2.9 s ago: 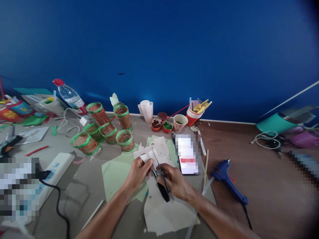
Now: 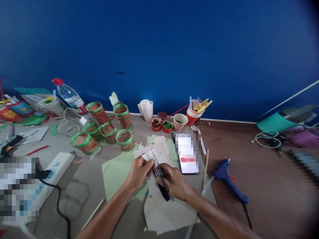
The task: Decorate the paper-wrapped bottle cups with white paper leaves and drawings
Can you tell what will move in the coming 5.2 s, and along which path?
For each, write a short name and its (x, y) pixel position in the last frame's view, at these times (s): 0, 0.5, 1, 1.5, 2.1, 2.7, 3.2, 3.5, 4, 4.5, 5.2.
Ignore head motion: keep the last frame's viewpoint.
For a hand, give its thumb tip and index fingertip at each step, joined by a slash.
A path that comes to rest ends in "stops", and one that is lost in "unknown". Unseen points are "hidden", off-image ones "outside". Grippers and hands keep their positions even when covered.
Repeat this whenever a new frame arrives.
black-handled scissors: (160, 171) (161, 171) (161, 169) (165, 166) (169, 164) (174, 163) (170, 164) (170, 164) (170, 163) (171, 162) (168, 166)
white paper sheet: (149, 155) (148, 156) (148, 155) (146, 153) (148, 156) (145, 153) (142, 151) stops
left hand: (155, 160)/(153, 168) (154, 159)/(153, 167) (155, 159)/(153, 167) (145, 154)/(145, 151) (150, 158)/(152, 153) (146, 154)/(145, 147) (157, 168)/(160, 159) (157, 166)/(160, 160) (155, 162)/(160, 159) (157, 169)/(163, 162) (157, 169)/(160, 162)
right hand: (159, 178)/(159, 175) (158, 176)/(158, 176) (158, 175)/(160, 177) (160, 171)/(161, 167) (175, 166)/(162, 170) (182, 163)/(165, 166) (176, 170)/(163, 167) (175, 170)/(162, 168) (176, 167)/(163, 166) (176, 167)/(163, 165) (171, 172)/(160, 168)

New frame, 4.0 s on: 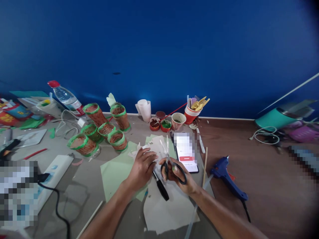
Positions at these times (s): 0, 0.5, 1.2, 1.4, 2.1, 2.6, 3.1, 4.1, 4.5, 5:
black-handled scissors: (168, 163) (169, 162) (167, 166) (166, 166) (168, 162) (166, 167) (164, 167) (163, 167) (169, 161) (172, 158)
small white paper leaf: hidden hidden hidden hidden (142, 156) (145, 156) (148, 153) (149, 158) (151, 160) (160, 167)
left hand: (154, 162)/(159, 159) (156, 169)/(162, 162) (156, 169)/(159, 162) (157, 168)/(159, 163) (149, 156)/(148, 157) (143, 154)/(142, 152) (150, 155)/(148, 154) (147, 152)/(146, 147) (152, 156)/(150, 156) (157, 166)/(157, 167)
right hand: (174, 167)/(162, 166) (173, 167)/(161, 165) (168, 172)/(159, 168) (167, 173)/(158, 168) (173, 168)/(160, 165) (169, 172)/(157, 169) (167, 173)/(156, 171) (158, 174)/(157, 168) (160, 167)/(163, 158) (162, 166)/(165, 156)

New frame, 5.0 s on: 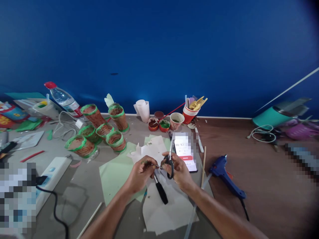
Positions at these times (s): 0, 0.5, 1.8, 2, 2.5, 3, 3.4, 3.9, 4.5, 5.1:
black-handled scissors: (170, 158) (169, 158) (160, 171) (159, 172) (161, 171) (160, 171) (160, 171) (158, 171) (156, 172) (159, 170)
small white paper leaf: (159, 167) (157, 166) (149, 160) (150, 160) (155, 165) (156, 165) (151, 161) (149, 160) stops
left hand: (156, 166)/(155, 167) (154, 167)/(156, 166) (147, 155)/(145, 161) (149, 156)/(147, 162) (156, 161)/(152, 167) (156, 162)/(152, 169) (151, 158)/(149, 166) (148, 156)/(147, 162) (146, 155)/(145, 161) (146, 154)/(146, 162)
right hand: (161, 166)/(163, 156) (161, 166)/(163, 156) (159, 179)/(156, 169) (158, 179)/(156, 169) (155, 177)/(156, 171) (155, 179)/(156, 174) (157, 179)/(157, 176) (156, 180)/(158, 178) (155, 182)/(156, 180) (154, 178)/(155, 174)

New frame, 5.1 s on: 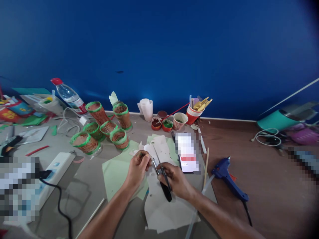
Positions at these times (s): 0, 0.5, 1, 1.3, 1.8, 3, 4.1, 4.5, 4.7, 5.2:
black-handled scissors: (162, 169) (167, 164) (166, 164) (165, 164) (159, 169) stops
left hand: (150, 153)/(149, 160) (150, 152)/(148, 158) (151, 153)/(150, 158) (153, 156)/(151, 153) (155, 156)/(151, 152) (158, 159)/(155, 167) (156, 158)/(154, 166) (155, 158)/(152, 165) (154, 157)/(152, 163) (151, 156)/(150, 161)
right hand: (157, 176)/(158, 172) (162, 167)/(162, 165) (162, 169)/(161, 166) (160, 170)/(160, 166) (158, 179)/(157, 171) (158, 178)/(156, 174) (157, 177)/(156, 175) (157, 177)/(157, 176) (157, 178)/(156, 176) (157, 180)/(157, 178)

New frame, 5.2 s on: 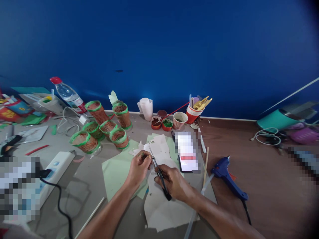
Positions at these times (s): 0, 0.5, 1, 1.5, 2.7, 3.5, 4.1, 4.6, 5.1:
black-handled scissors: (159, 171) (158, 170) (161, 169) (164, 164) (160, 170) (163, 161) (156, 166) (157, 169) (157, 169)
right hand: (156, 179)/(156, 177) (157, 178)/(158, 177) (158, 178)/(159, 174) (161, 171)/(160, 167) (158, 175)/(158, 173) (166, 166)/(167, 151) (163, 164)/(166, 164) (164, 156)/(164, 155) (157, 158)/(150, 157)

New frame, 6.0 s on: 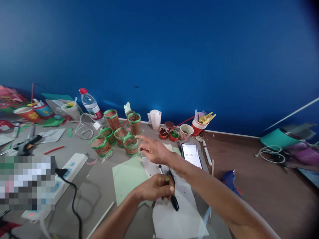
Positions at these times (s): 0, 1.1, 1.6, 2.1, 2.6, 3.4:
small white paper leaf: hidden (165, 151) (167, 158) (166, 156) (161, 149) hidden
brown paper-wrapped cup with green rims: (131, 145) (161, 162) (159, 161) (159, 160) (139, 149) (139, 149)
left hand: (176, 189)/(171, 194) (156, 160)/(161, 155) (157, 157)/(162, 157) (154, 155)/(162, 154) (135, 147)/(140, 143) (132, 146)/(138, 143)
right hand: (144, 150)/(141, 153) (168, 152)/(165, 154) (171, 158)/(169, 162) (170, 157)/(168, 159) (165, 148)/(162, 149) (150, 161)/(149, 161)

